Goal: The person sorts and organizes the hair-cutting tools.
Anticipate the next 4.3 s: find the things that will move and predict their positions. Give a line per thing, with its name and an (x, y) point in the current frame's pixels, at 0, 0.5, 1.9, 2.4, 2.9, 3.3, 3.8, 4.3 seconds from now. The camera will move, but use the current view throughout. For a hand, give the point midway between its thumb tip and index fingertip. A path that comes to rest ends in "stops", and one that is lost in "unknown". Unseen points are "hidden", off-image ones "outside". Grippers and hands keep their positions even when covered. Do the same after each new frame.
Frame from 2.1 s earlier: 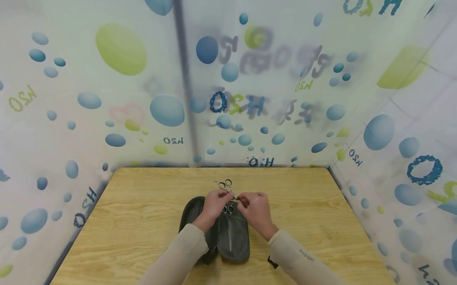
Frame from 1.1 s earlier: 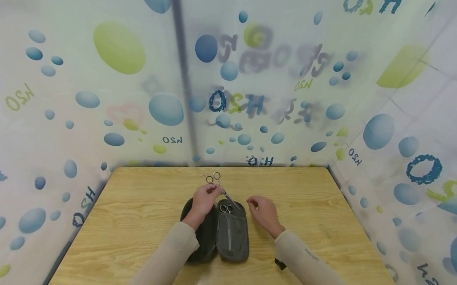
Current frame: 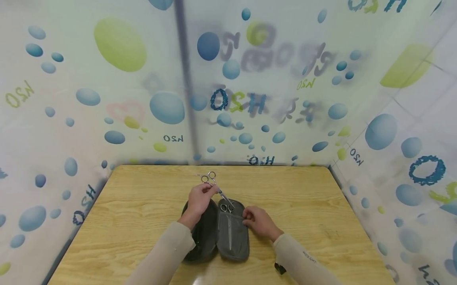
silver hair-cutting scissors: (217, 190) (219, 190) (218, 191) (220, 191) (226, 189) (230, 190) (231, 189) (235, 189)
left hand: (214, 187) (215, 187) (214, 189) (215, 188) (222, 187) (225, 188) (227, 188) (230, 188)
right hand: (240, 221) (241, 221) (240, 220) (241, 213) (243, 214) (243, 212) stops

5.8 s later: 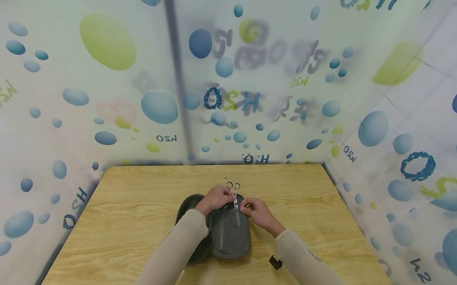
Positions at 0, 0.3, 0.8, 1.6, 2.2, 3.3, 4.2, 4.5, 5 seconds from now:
silver hair-cutting scissors: (236, 201) (236, 205) (235, 208) (235, 209) (237, 214) (238, 218) (238, 219) (238, 219) (242, 214)
left hand: (228, 200) (228, 205) (226, 207) (231, 193) (230, 198) (227, 200) (193, 188) (174, 201) (177, 219)

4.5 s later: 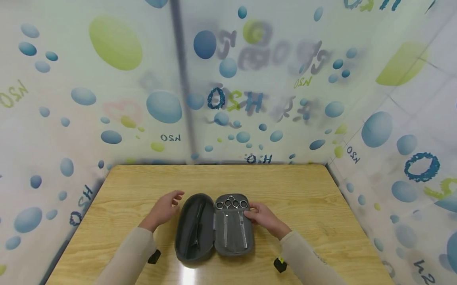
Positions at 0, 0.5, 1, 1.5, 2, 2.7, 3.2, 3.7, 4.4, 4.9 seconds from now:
silver hair-cutting scissors: (241, 219) (245, 214) (255, 206) (256, 202) (243, 199) hidden hidden hidden hidden hidden
gray zippered tool case: (215, 226) (219, 225) (231, 217) (236, 215) (232, 214) (222, 215) stops
left hand: (178, 199) (180, 217) (193, 216) (202, 213) (201, 213) (200, 210) (196, 202) (194, 205) (199, 207) (202, 200)
right hand: (240, 209) (245, 204) (254, 197) (256, 192) (242, 188) (221, 188) (200, 201) (196, 213) (229, 202) (229, 201)

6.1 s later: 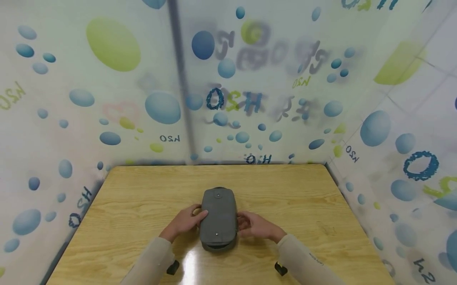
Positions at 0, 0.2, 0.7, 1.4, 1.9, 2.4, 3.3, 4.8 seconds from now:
gray zippered tool case: (218, 219) (218, 216) (217, 206) stops
left hand: (201, 209) (200, 208) (198, 201) (199, 205) (200, 208) (199, 208) (209, 199) (220, 207)
right hand: (232, 224) (231, 218) (231, 209) (234, 214) (236, 215) (238, 218) (237, 217) (239, 224)

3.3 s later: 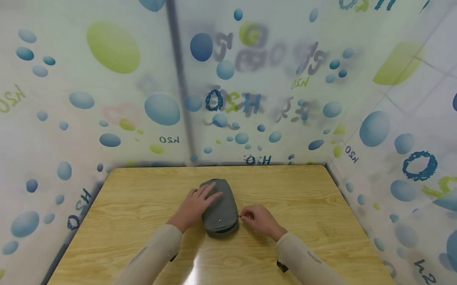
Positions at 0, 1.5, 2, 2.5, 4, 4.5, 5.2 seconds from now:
left hand: (208, 200) (220, 208) (221, 209) (220, 209) (227, 213) (220, 213) (213, 210)
right hand: (237, 218) (239, 225) (241, 220) (239, 226) (242, 222) (249, 211) (247, 206)

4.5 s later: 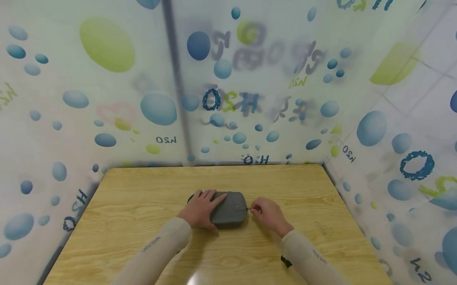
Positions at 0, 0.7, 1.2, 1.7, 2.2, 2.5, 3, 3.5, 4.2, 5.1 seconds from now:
gray zippered tool case: (218, 209) (218, 208) (218, 209) (217, 209) (217, 209) (217, 209) (217, 209) (217, 208) (221, 208) (227, 209)
left hand: (218, 213) (211, 211) (210, 211) (209, 210) (209, 209) (209, 209) (209, 209) (210, 209) (208, 202) (208, 212)
right hand: (247, 211) (245, 206) (246, 213) (245, 217) (238, 225) (233, 227) (219, 228) (221, 226) (233, 219) (242, 203)

